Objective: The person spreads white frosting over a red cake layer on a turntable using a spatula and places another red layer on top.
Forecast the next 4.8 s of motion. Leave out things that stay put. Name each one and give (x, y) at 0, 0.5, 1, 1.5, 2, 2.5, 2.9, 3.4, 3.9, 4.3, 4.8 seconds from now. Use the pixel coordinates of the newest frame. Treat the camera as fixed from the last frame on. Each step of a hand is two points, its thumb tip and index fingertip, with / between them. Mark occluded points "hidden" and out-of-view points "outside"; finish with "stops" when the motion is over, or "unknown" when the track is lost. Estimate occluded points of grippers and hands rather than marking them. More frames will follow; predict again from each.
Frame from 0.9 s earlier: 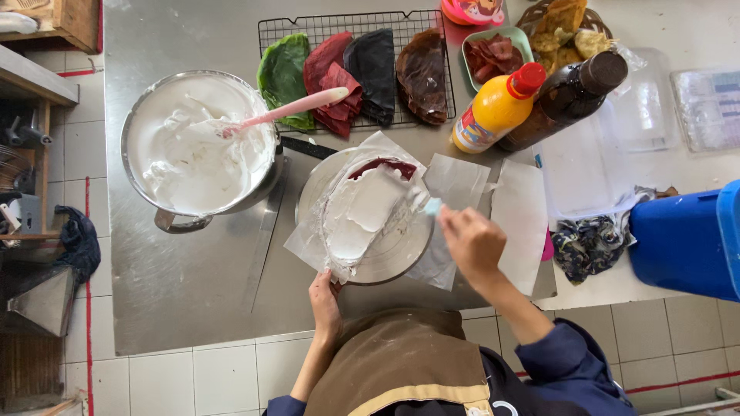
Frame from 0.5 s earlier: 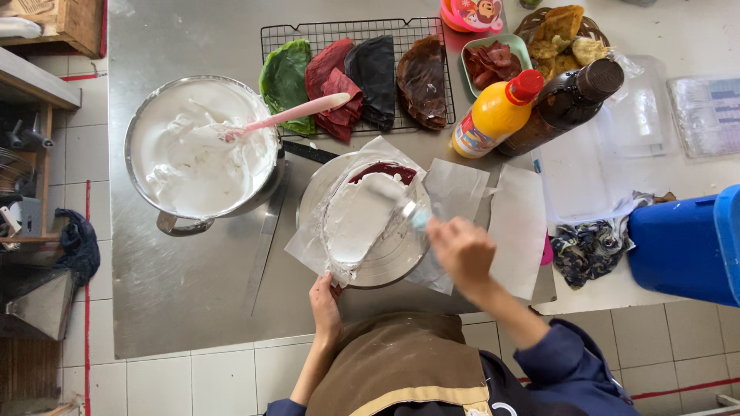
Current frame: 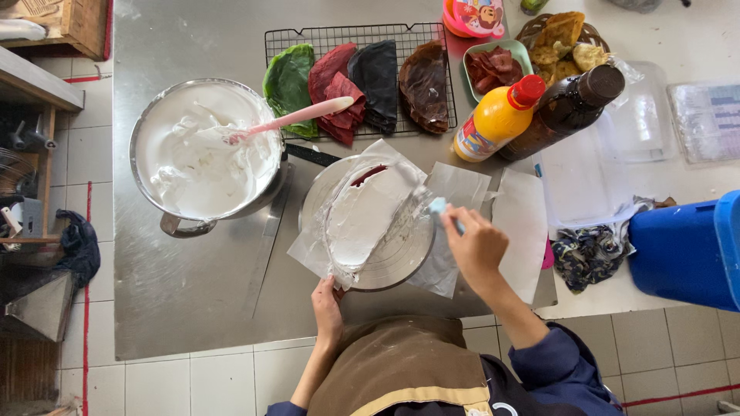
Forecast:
offset spatula with light blue handle: (435, 206) (396, 213) (396, 207) (417, 195) (384, 237) (389, 253) (402, 241) (384, 249) (380, 220) (405, 244) (410, 239)
left hand: (327, 275)/(340, 282) (330, 277)/(342, 284) (330, 279)/(344, 285) (333, 279)/(344, 288) (332, 277)/(345, 283) (328, 273)/(341, 282) (327, 275)/(339, 281) (322, 272)/(335, 276) (318, 265)/(326, 277) (318, 267)/(330, 268) (321, 267)/(333, 270)
right hand: (447, 213)/(452, 210) (412, 218)/(417, 217) (410, 221)/(416, 214) (432, 202)/(439, 203) (401, 243)/(407, 241) (406, 259)/(408, 252) (425, 245)/(430, 242) (404, 249)/(408, 243) (394, 220)/(400, 217) (423, 252)/(424, 250) (433, 247)/(440, 244)

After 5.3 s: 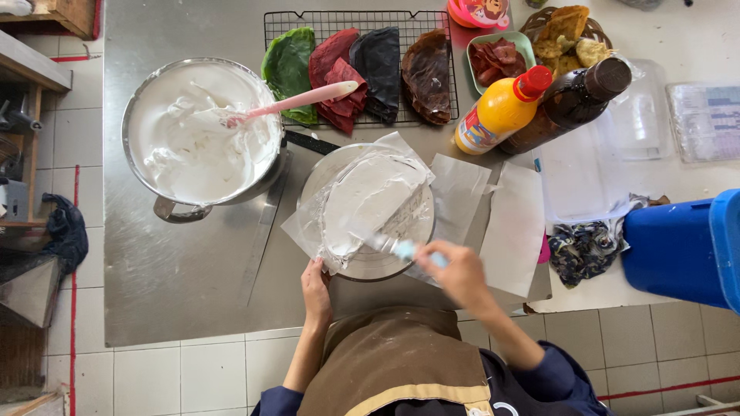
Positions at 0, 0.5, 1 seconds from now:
offset spatula with light blue handle: (399, 247) (383, 256) (416, 226)
right hand: (416, 262)/(417, 255) (399, 268)/(403, 262) (431, 233)/(435, 234)

